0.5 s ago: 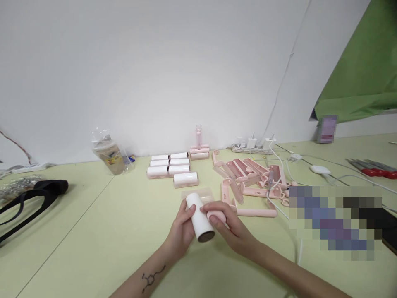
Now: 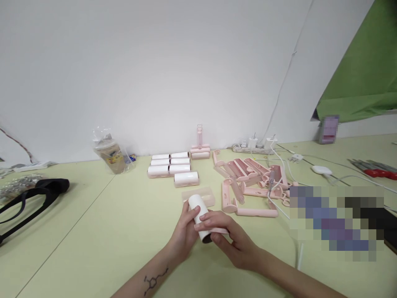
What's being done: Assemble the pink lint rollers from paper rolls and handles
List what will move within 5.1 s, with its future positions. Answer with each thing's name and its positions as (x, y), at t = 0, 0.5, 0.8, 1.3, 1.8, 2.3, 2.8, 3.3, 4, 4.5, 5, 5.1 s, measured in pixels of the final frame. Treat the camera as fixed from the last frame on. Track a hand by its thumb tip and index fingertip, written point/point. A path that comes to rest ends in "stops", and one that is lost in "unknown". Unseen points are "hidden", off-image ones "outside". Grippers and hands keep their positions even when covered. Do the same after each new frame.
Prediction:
white paper roll: (200, 218) (203, 217) (205, 220) (196, 226) (187, 219) (183, 214) (199, 219) (202, 222) (199, 223) (205, 235) (201, 252) (203, 253)
round pink end cap: (219, 231) (213, 237) (210, 241) (194, 248) (190, 242) (187, 234) (208, 242) (211, 244) hidden hidden hidden hidden
pink roller frame: (228, 196) (228, 196) (228, 196) (228, 196) (225, 202) (223, 182) (214, 219) (216, 221) (214, 221) (213, 247) (209, 265) (211, 266)
left hand: (199, 206)/(198, 203) (198, 206)/(199, 198) (196, 206)/(201, 200) (198, 205)/(201, 212) (188, 201)/(189, 202) (182, 196)/(185, 199) (200, 208)/(192, 197) (205, 212)/(194, 200) (213, 216)/(190, 195) (208, 257)/(215, 226) (199, 280)/(210, 247) (202, 284)/(210, 247)
right hand: (214, 235)/(204, 227) (205, 242)/(193, 230) (202, 242)/(193, 220) (207, 221)/(204, 207) (223, 186)/(225, 191) (225, 180)/(219, 176) (214, 207)/(201, 205) (217, 208)/(206, 205) (215, 211)/(204, 200) (222, 240)/(219, 233) (222, 258)/(221, 255) (224, 260)/(222, 256)

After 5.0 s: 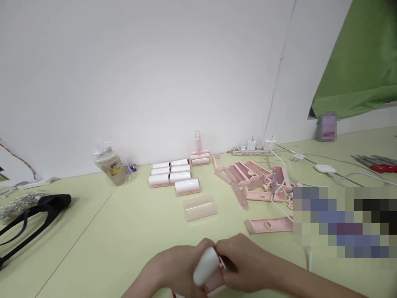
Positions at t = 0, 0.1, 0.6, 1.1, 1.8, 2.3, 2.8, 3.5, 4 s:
white paper roll: (205, 267) (208, 267) (209, 273) (207, 276) (193, 235) (202, 242) (214, 223) (221, 239) (222, 241)
pink roller frame: (214, 281) (216, 282) (220, 289) (219, 295) (206, 237) (214, 236) (223, 212) (221, 225) (220, 230)
translucent roller cover: (200, 207) (200, 207) (200, 207) (200, 207) (200, 207) (200, 207) (208, 232) (221, 244) (223, 245)
pink roller frame: (269, 225) (269, 225) (269, 225) (269, 225) (267, 208) (270, 204) stops
left hand: outside/(215, 260) outside/(215, 260) outside/(218, 272) outside/(219, 269) (206, 235)/(199, 214) (206, 239)/(193, 210) (207, 239)/(201, 212) (210, 252)/(206, 227) (208, 251)/(206, 227)
right hand: (229, 272)/(228, 268) (231, 274)/(228, 269) (236, 281)/(229, 274) (231, 291)/(234, 279) (254, 222)/(252, 219) (212, 269)/(206, 223) (224, 231)/(222, 205) (233, 235)/(220, 219) (233, 220)/(221, 213)

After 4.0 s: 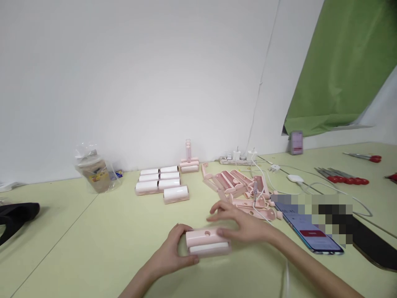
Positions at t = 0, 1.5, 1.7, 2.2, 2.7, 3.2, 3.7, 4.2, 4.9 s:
translucent pink handle tube: hidden (207, 212) (207, 215) (210, 216) (207, 214) (210, 211) (206, 213) (206, 215) (202, 222)
left hand: (195, 260)/(193, 235) (194, 253)/(192, 225) (194, 253)/(191, 224) (194, 252)/(191, 224) (194, 252)/(190, 223) (195, 250)/(192, 227) (198, 257)/(190, 235) (194, 261)/(189, 239) (190, 260)/(189, 234)
right hand: (219, 226)/(208, 220) (213, 213)/(204, 204) (217, 219)/(203, 211) (219, 218)/(205, 216) (206, 216)/(201, 209) (204, 218)/(211, 212) (201, 209)/(208, 208) (197, 220)/(209, 216) (240, 191)/(247, 190)

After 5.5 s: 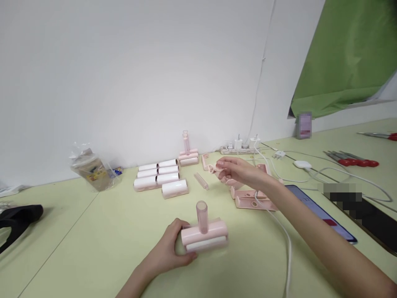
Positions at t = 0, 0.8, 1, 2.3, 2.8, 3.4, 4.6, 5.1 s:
white paper roll: (207, 244) (207, 245) (207, 244) (209, 250) (212, 253) (210, 252) (212, 252) (211, 259)
pink roller frame: (205, 233) (206, 233) (205, 233) (208, 239) (209, 243) (208, 241) (211, 242) (210, 247)
translucent roller cover: (207, 249) (208, 250) (207, 249) (209, 257) (213, 259) (210, 259) (211, 259) (210, 266)
pink heart-shaped handle cap: (214, 170) (203, 193) (203, 197) (202, 200) (201, 201) (199, 197) (206, 202) (206, 205)
left hand: (190, 256)/(191, 232) (193, 258)/(191, 232) (193, 258)/(191, 232) (188, 198)/(207, 209) (205, 199)/(206, 205) (204, 200)/(205, 206) (196, 197)/(206, 217) (201, 203)/(211, 216)
right hand: (217, 164)/(217, 169) (195, 209)/(198, 199) (196, 213)/(198, 202) (194, 204)/(191, 205) (196, 204)/(189, 206) (196, 202)/(193, 207) (195, 209)/(176, 210) (194, 212)/(179, 221)

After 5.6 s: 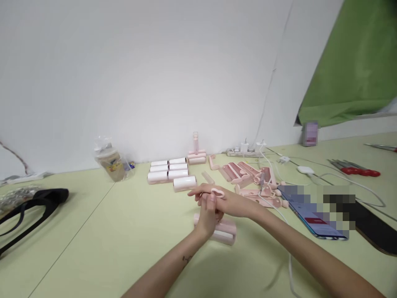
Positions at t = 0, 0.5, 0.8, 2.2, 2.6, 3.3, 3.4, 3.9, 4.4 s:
white paper roll: (221, 236) (223, 234) (223, 234) (219, 239) (217, 239) (213, 194) (209, 178) (197, 159) (197, 162)
pink roller frame: (221, 227) (215, 231) (215, 232) (212, 241) (216, 231) (215, 186) (210, 170) (197, 156) (197, 159)
translucent roller cover: (221, 241) (217, 248) (216, 248) (210, 248) (216, 243) (213, 199) (208, 182) hidden hidden
translucent pink handle tube: hidden hidden hidden hidden (217, 215) (218, 172) (213, 157) (199, 149) (197, 151)
pink heart-shaped handle cap: (218, 192) (222, 193) (222, 189) (223, 195) (219, 199) (224, 153) (217, 140) (200, 140) (197, 142)
left hand: (213, 191)/(218, 206) (226, 204)/(229, 201) (228, 208)/(231, 209) (225, 197)/(221, 214) (200, 183)/(213, 217) (186, 174)/(194, 179) (181, 185)/(181, 185) (176, 203)/(178, 204) (177, 204)/(179, 204)
right hand: (203, 199)/(193, 198) (217, 185)/(212, 200) (208, 198)/(209, 199) (208, 205)/(201, 205) (216, 209)/(213, 202) (217, 159)/(216, 160) (211, 147)/(212, 148) (196, 143)/(197, 141) (193, 149)/(194, 144)

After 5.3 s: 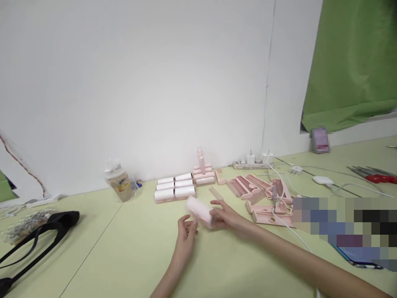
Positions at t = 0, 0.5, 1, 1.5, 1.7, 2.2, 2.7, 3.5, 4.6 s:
white paper roll: (200, 210) (230, 225) (234, 218) (232, 224) (229, 240) (215, 235) (218, 241) (210, 232) (219, 248)
translucent roller cover: (200, 215) (220, 214) (199, 217) stops
round pink end cap: hidden hidden (223, 227) (220, 237) (218, 252) (223, 222) (220, 230) hidden hidden
round pink end cap: hidden hidden hidden (221, 225) (216, 241) hidden hidden (228, 222) (217, 258)
left hand: (194, 218)/(190, 217) (224, 207)/(214, 196) (199, 210)/(187, 196) (198, 224)/(183, 209) (203, 224)/(191, 205) (216, 237)/(203, 215) (225, 245)/(216, 223) (198, 218)/(199, 219) (211, 232)/(223, 240)
right hand: (211, 213)/(209, 203) (231, 207)/(215, 212) (233, 208)/(225, 209) (228, 215)/(219, 217) (223, 233)/(213, 233) (223, 221)/(219, 213) (229, 242)/(216, 235) (230, 233)/(224, 225) (227, 279)/(212, 272)

